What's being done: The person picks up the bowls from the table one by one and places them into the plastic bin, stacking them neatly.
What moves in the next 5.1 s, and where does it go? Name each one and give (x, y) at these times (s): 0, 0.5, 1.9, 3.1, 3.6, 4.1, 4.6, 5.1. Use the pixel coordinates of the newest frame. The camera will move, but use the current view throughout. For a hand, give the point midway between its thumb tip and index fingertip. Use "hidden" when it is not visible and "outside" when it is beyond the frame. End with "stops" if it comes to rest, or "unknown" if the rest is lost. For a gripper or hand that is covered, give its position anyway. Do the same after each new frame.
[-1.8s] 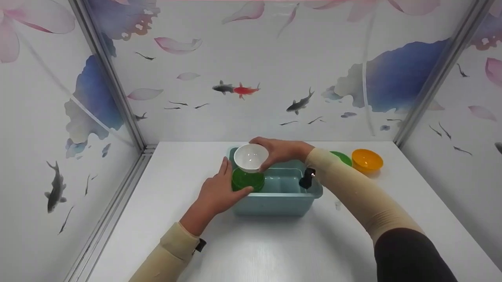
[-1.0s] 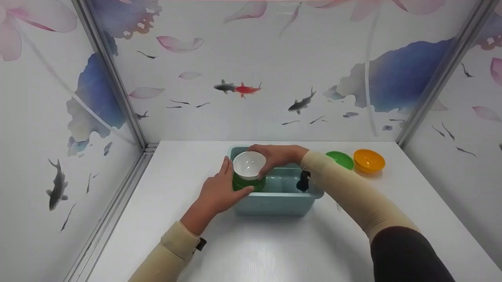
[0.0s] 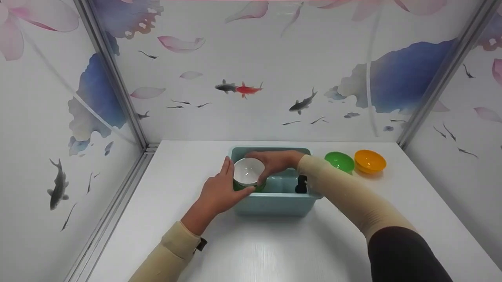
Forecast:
right hand: (254, 172) (255, 176) (256, 173) (323, 152) (345, 160) (351, 164) stops

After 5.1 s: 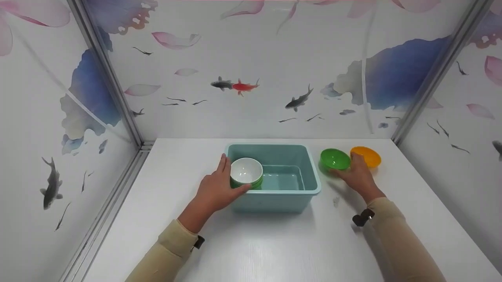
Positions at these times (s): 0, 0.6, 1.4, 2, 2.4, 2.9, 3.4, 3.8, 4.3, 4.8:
green bowl: (335, 160) (335, 160) (334, 160) (335, 159) (334, 160) (334, 158) (335, 153) (335, 146) (331, 143) (322, 144)
right hand: (344, 162) (342, 161) (340, 162) (341, 161) (340, 161) (340, 158) (340, 153) (341, 146) (336, 143) (326, 143)

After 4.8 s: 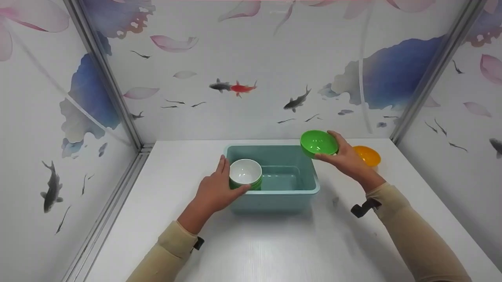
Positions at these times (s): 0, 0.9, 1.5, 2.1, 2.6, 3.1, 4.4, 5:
green bowl: (319, 144) (296, 145) (281, 147) (268, 151) (258, 150) (253, 153) (248, 159) (245, 165)
right hand: (325, 143) (301, 145) (287, 148) (274, 152) (264, 151) (259, 154) (253, 160) (250, 164)

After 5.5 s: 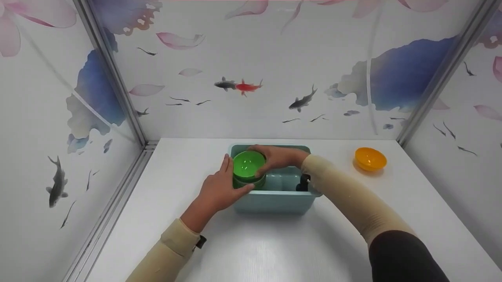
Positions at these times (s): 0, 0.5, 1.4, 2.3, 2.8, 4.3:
right hand: (253, 164) (253, 168) (254, 170) (274, 157) (305, 154) (376, 161)

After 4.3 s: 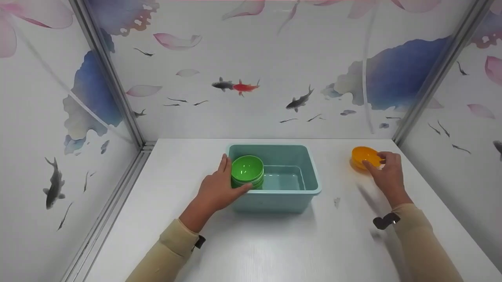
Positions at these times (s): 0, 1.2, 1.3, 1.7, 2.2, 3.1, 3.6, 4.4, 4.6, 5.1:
orange bowl: (366, 158) (367, 157) (367, 158) (368, 158) (367, 157) (366, 157) (360, 155) (342, 147) (339, 145) (332, 141)
right hand: (372, 159) (374, 160) (373, 160) (373, 160) (369, 159) (371, 159) (366, 154) (347, 146) (344, 144) (336, 141)

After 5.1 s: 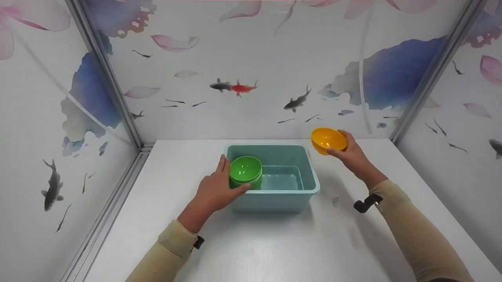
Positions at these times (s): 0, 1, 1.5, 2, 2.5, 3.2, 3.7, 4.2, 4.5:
orange bowl: (329, 141) (307, 141) (291, 144) (280, 143) (268, 145) (256, 146) (251, 149) (249, 150) (248, 153)
right hand: (334, 141) (311, 141) (296, 144) (285, 143) (275, 145) (262, 147) (256, 149) (254, 150) (253, 152)

